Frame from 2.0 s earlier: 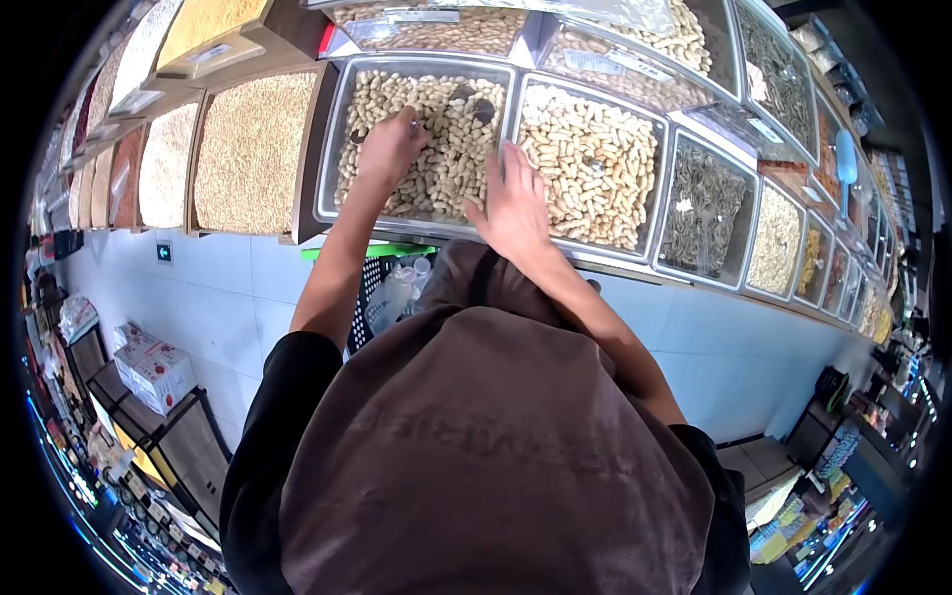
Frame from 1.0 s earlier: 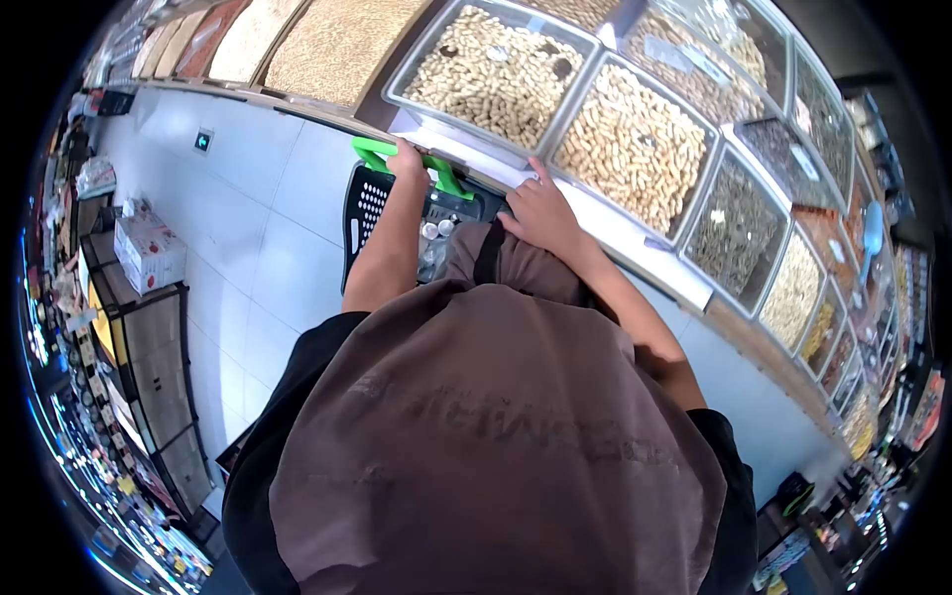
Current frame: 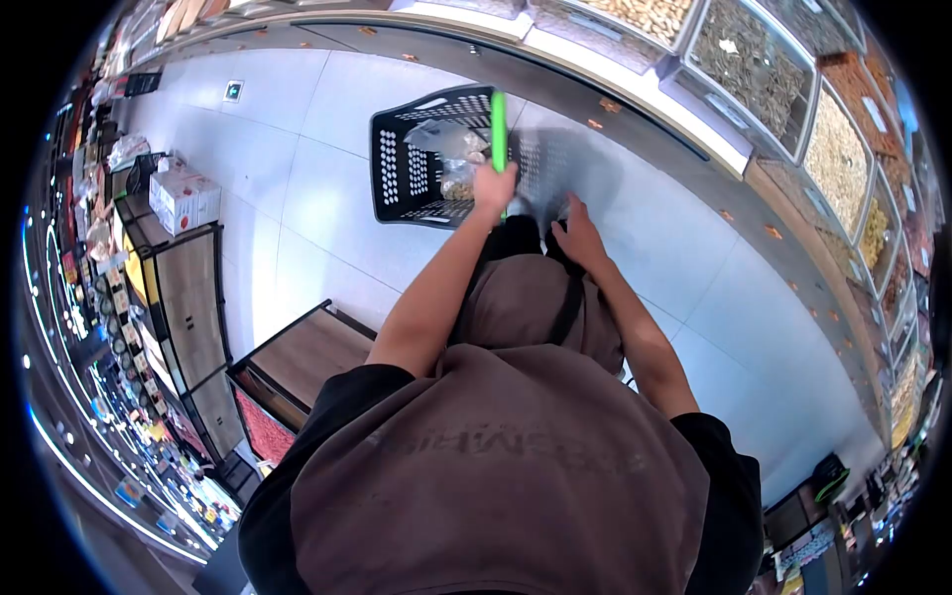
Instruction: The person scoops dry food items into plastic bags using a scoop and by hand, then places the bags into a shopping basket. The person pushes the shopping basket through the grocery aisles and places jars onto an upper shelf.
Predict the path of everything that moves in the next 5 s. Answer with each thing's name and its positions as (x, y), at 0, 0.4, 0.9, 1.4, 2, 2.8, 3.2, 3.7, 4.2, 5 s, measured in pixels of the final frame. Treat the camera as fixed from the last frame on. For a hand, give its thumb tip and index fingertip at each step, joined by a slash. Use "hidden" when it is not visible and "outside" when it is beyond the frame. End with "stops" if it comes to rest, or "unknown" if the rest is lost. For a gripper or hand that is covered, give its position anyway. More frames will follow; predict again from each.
black shopping basket with green handle: (437, 158) (442, 181) (467, 213) (470, 237) (437, 284) (469, 259) (516, 255) (557, 263) (576, 275) (632, 285)
left hand: (514, 167)/(509, 178) (492, 271)/(484, 264) (415, 302)/(410, 289) (371, 223)/(381, 211) (323, 228)/(337, 215) (358, 189)/(385, 180) (406, 202)/(441, 202) (486, 109)/(483, 127) (492, 238)/(533, 234) (562, 254)/(581, 256)
right hand: (553, 227)/(568, 197) (509, 240)/(503, 219) (428, 310)/(440, 305) (369, 256)/(381, 260) (316, 259)/(327, 260) (352, 229)/(364, 226) (409, 231)/(416, 236) (470, 250)/(474, 259) (486, 256)/(488, 263) (549, 272)/(549, 280)

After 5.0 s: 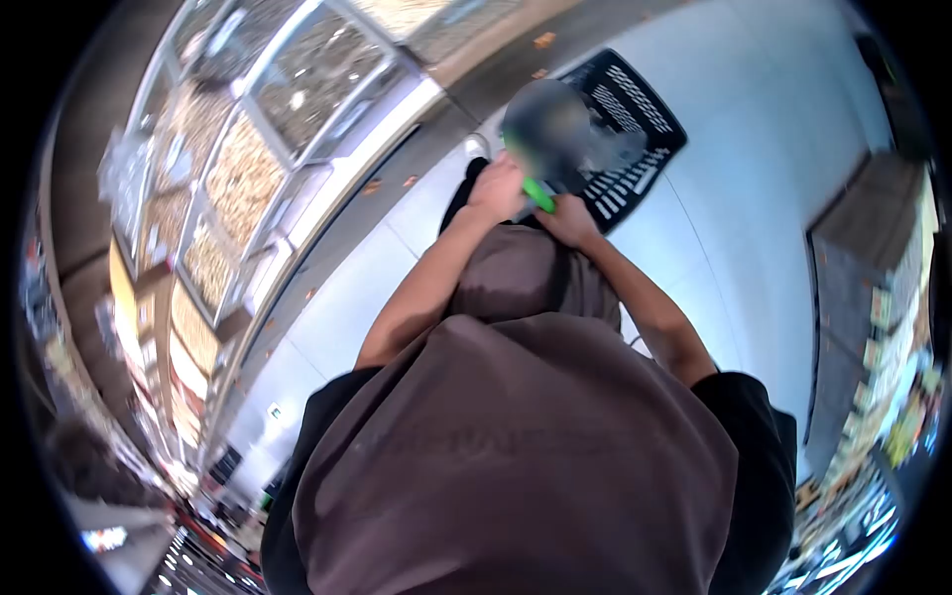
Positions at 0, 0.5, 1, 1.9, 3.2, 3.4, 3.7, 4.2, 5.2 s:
black shopping basket with green handle: (598, 141) (600, 115) (598, 100) (624, 134) (629, 74) stops
clear plastic bag of yellow snacks: hidden hidden (571, 116) (571, 116) (584, 103) (575, 110) (567, 118) (574, 119) (599, 110)
left hand: (521, 191)/(530, 175) (529, 185)/(534, 172) (528, 180)/(534, 171) (532, 179)/(546, 155) (595, 110)/(587, 107) (577, 113)/(569, 105) (565, 114)/(557, 111) (558, 106)/(559, 106) (601, 100)/(602, 93)
right hand: (537, 211)/(549, 216) (550, 200)/(561, 207) (551, 202)/(560, 209) (549, 200)/(556, 208) (602, 105)/(609, 105) (594, 103)/(608, 96) (589, 107)/(597, 103) (605, 107)/(605, 111) (619, 90)/(612, 96)

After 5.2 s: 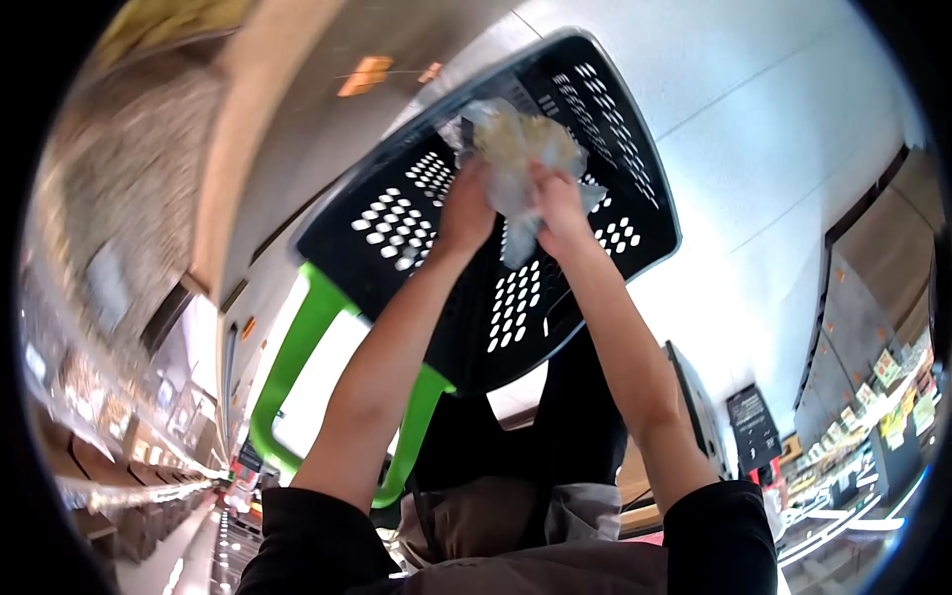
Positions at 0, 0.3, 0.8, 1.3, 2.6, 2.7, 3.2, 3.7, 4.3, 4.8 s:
clear plastic bag of yellow snacks: (518, 161) (704, 305) outside outside (140, 496) (134, 486) (171, 505) outside outside (807, 582)
left hand: (500, 185)/(504, 163) (596, 391)/(606, 376) unknown
right hand: (536, 164)/(526, 168) (817, 312)/(755, 276) unknown

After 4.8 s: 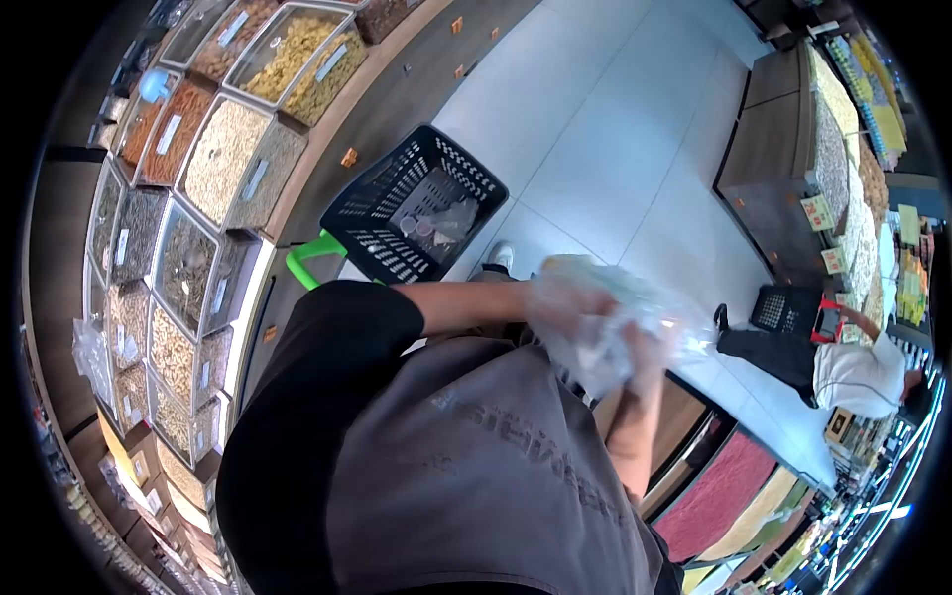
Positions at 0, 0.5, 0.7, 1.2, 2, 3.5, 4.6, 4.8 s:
clear plastic bag of yellow snacks: (602, 312) (680, 133) (651, 63) (507, 25) (211, 93) (233, 153) outside outside
clear square bin lid with knob: (290, 54) (290, 54) (290, 54) (290, 54) (286, 53) outside stops
left hand: (619, 345)/(635, 326) (688, 172)/(688, 164) (670, 95)/(665, 84) outside/(543, 12) (206, 83)/(217, 84) (239, 119)/(249, 140) (312, 1)/outside (286, 17)/(303, 4)
right hand: (618, 323)/(627, 297) (699, 127)/(696, 116) (683, 81)/(677, 51) (534, 9)/(529, 18) (281, 32)/(278, 32) outside outside outside/(309, 2)

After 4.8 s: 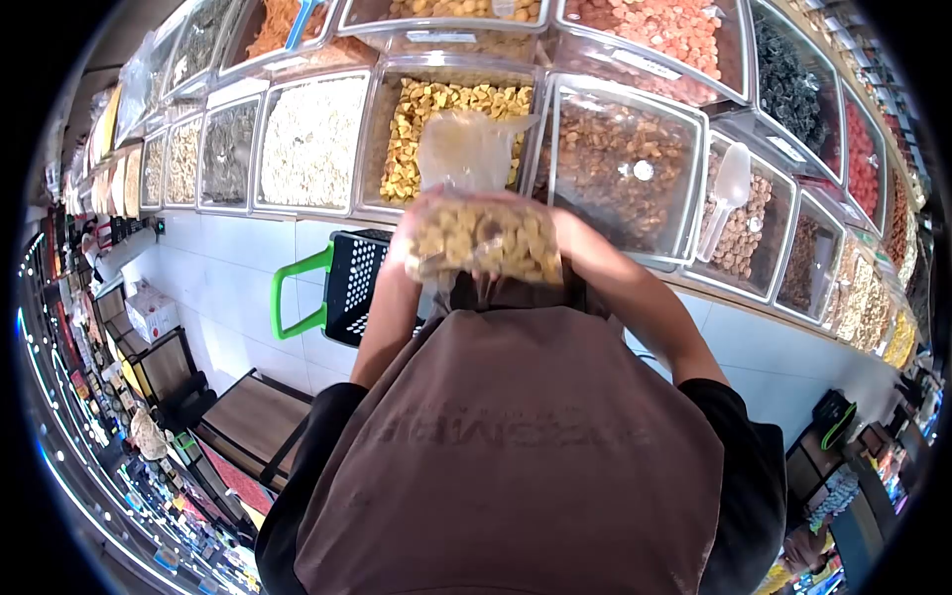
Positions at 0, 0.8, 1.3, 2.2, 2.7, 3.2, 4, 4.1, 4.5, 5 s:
clear plastic bag of yellow snacks: (479, 216) (438, 148) (434, 164) (341, 146) (359, 123) (229, 163) (299, 129) stops
clear square bin lid with knob: (626, 171) (626, 171) (626, 171) (626, 171) (626, 171) (626, 171) (625, 170) (610, 165) (453, 151) (453, 143)
left hand: (434, 185)/(467, 194) (428, 190)/(425, 176) (381, 166)/(370, 166) (276, 125)/(276, 119) (268, 98)/(270, 98) (135, 201)/(132, 173) (336, 180)/(322, 157) (345, 169)/(326, 148) (380, 187)/(357, 156) (391, 185)/(371, 155)
right hand: (486, 203)/(459, 221) (439, 230)/(440, 210) (482, 165)/(496, 166) (424, 20)/(438, 31) (495, 2)/(516, 19) (448, 26)/(447, 29) (625, 162)/(639, 157) (604, 154)/(618, 149) (438, 143)/(453, 136) (425, 136)/(446, 123)

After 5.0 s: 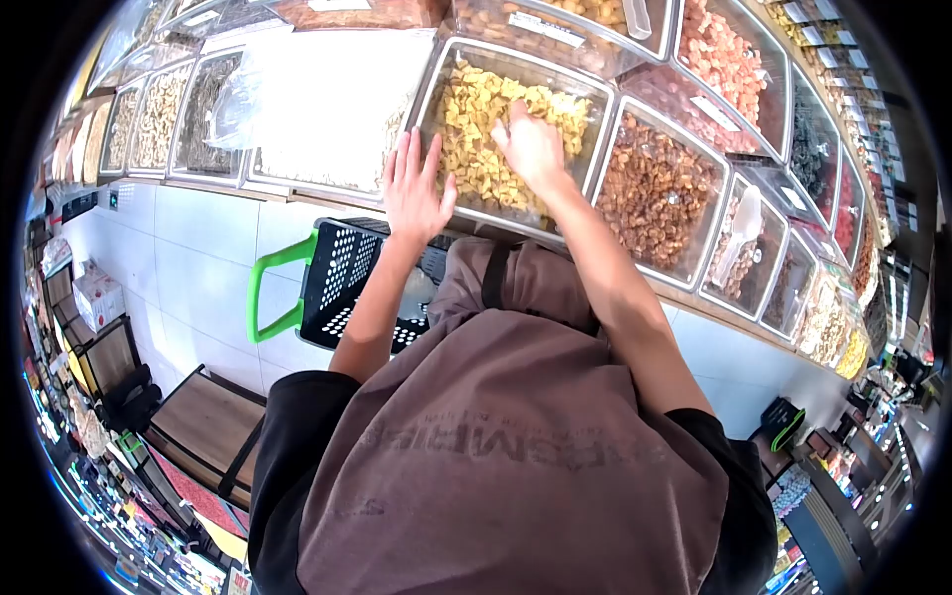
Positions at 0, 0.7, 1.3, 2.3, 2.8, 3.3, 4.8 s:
black shopping basket with green handle: (364, 286) (387, 292) (400, 315) (425, 401) (449, 415) (472, 424) (530, 420)
left hand: (454, 176)/(436, 136) (266, 290)/(256, 301) (290, 367)/(298, 382) (469, 477)/(454, 474) (492, 482)/(485, 477) (493, 509)/(489, 504) (491, 493)/(487, 486)
right hand: (499, 128)/(519, 119) (533, 287)/(543, 273) (623, 406)/(625, 411) (482, 462)/(468, 453) (510, 474)/(507, 470) (507, 503)/(508, 498) (503, 496)/(506, 490)

